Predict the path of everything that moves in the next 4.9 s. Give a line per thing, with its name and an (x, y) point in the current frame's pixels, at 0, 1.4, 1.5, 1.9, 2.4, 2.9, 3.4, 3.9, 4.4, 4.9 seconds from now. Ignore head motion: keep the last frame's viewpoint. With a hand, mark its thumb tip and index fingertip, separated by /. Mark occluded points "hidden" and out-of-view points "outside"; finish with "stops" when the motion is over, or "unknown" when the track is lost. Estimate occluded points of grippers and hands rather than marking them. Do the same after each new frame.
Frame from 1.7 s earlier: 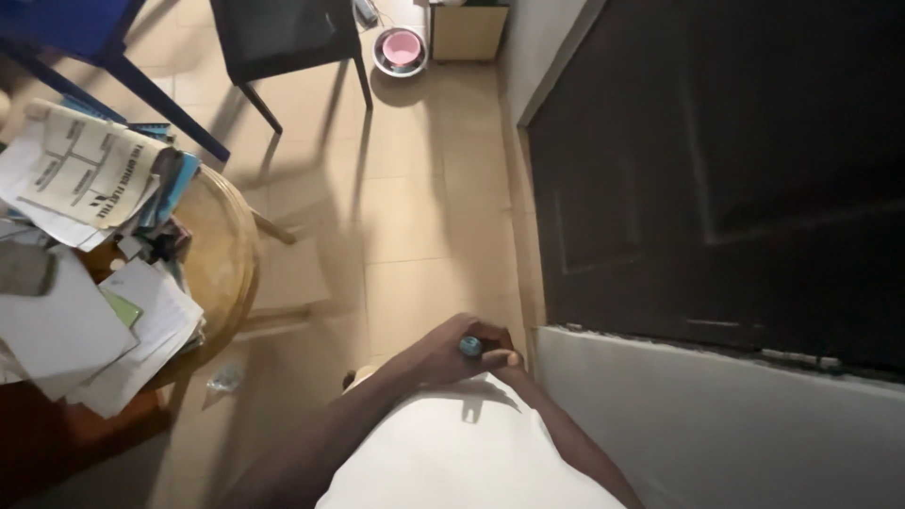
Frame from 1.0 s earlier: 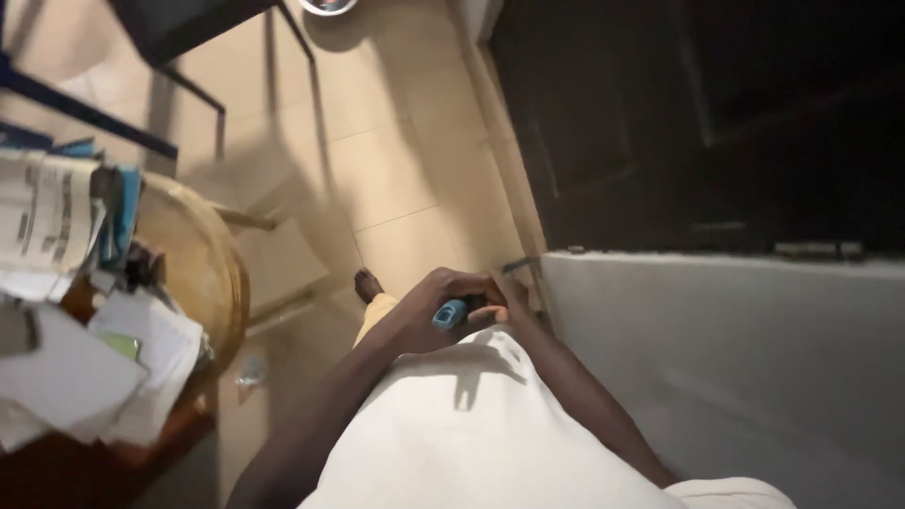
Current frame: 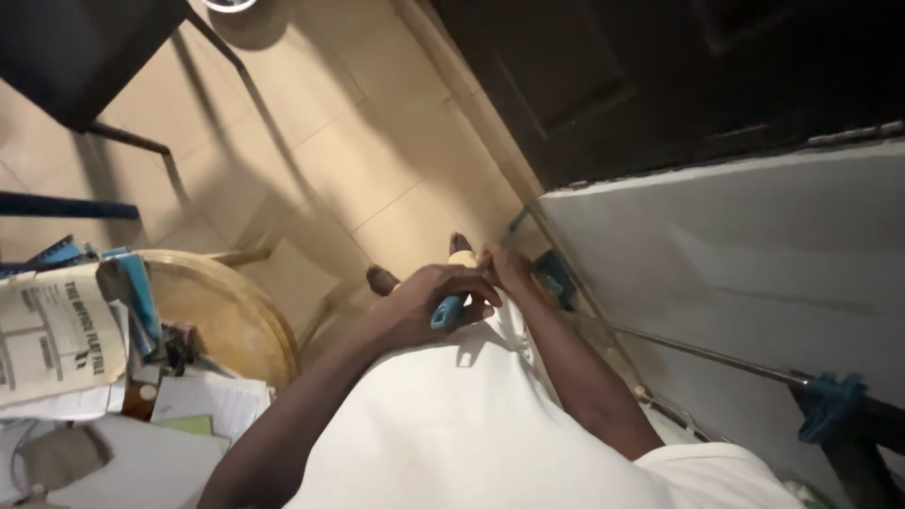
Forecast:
broom with blue grip and head: (479, 271) (535, 178) (539, 175) (528, 194) (493, 228) (455, 219) (394, 259) (363, 284) (336, 324) (344, 320)
left hand: (478, 319)/(494, 304) (637, 188)/(622, 180) (646, 187)/(625, 178) (574, 198)/(537, 153) (492, 237)/(480, 221) (446, 229)/(447, 223) (396, 260)/(398, 255) (381, 274)/(384, 266) (360, 301)/(363, 294) (362, 298)/(362, 290)
right hand: (478, 262)/(483, 257) (493, 183)/(496, 177) (503, 193)/(496, 176) (497, 211)/(495, 207) (505, 233)/(497, 231) (499, 210)/(492, 203) (423, 269)/(430, 264) (362, 331)/(374, 322) (308, 402)/(331, 385) (337, 368)/(345, 359)

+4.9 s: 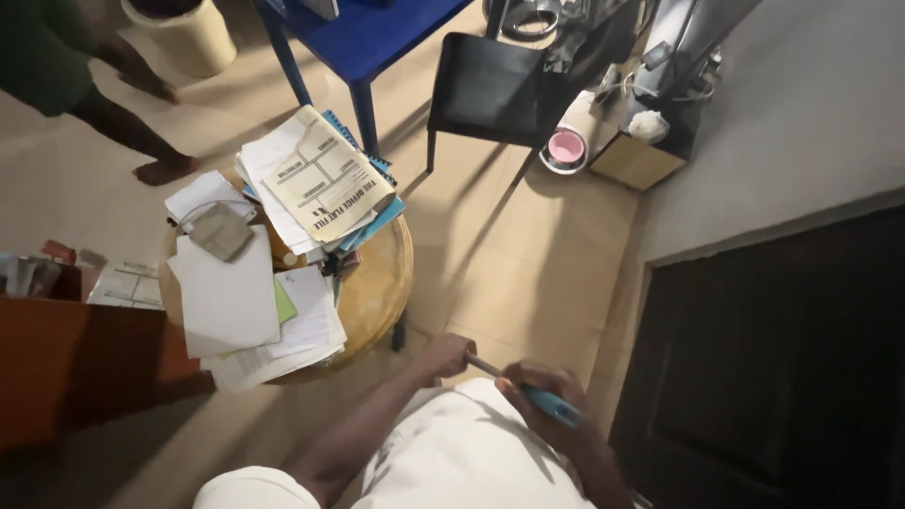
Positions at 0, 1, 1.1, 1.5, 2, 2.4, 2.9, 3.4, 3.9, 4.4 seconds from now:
broom with blue grip and head: (472, 359) (580, 343) (603, 341) (667, 356) (643, 330) (632, 299) (528, 244) (569, 242) (551, 210) (622, 226)
left hand: (466, 359)/(471, 354) (565, 347)/(564, 341) (581, 346)/(581, 341) (632, 365)/(631, 360) (610, 342)/(612, 332) (614, 316)/(615, 313) (512, 263)/(516, 255) (561, 274)/(561, 273) (542, 240)/(535, 232) (594, 252)/(596, 248)
right hand: (496, 383)/(500, 384) (624, 355)/(624, 358) (643, 352)/(647, 356) (749, 379)/(748, 382) (707, 353)/(710, 355) (680, 311)/(682, 319) (570, 256)/(567, 245) (577, 247)/(582, 240) (594, 208)/(595, 203) (681, 223)/(678, 221)

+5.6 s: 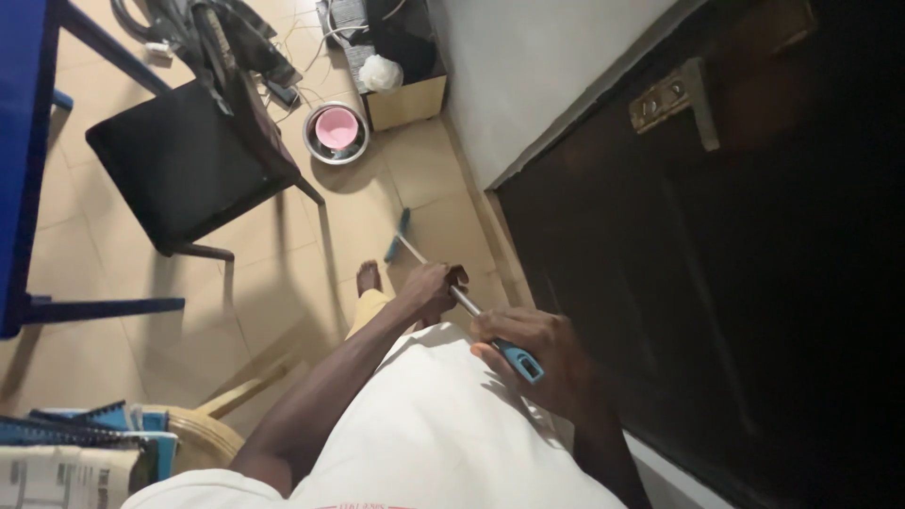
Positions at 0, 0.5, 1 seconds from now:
broom with blue grip and head: (454, 290) (434, 246) (421, 228)
left hand: (453, 298)/(461, 283) (437, 260)/(446, 249) (427, 250)/(437, 245)
right hand: (469, 350)/(483, 330) (434, 271)/(441, 274) (401, 242)/(411, 240)

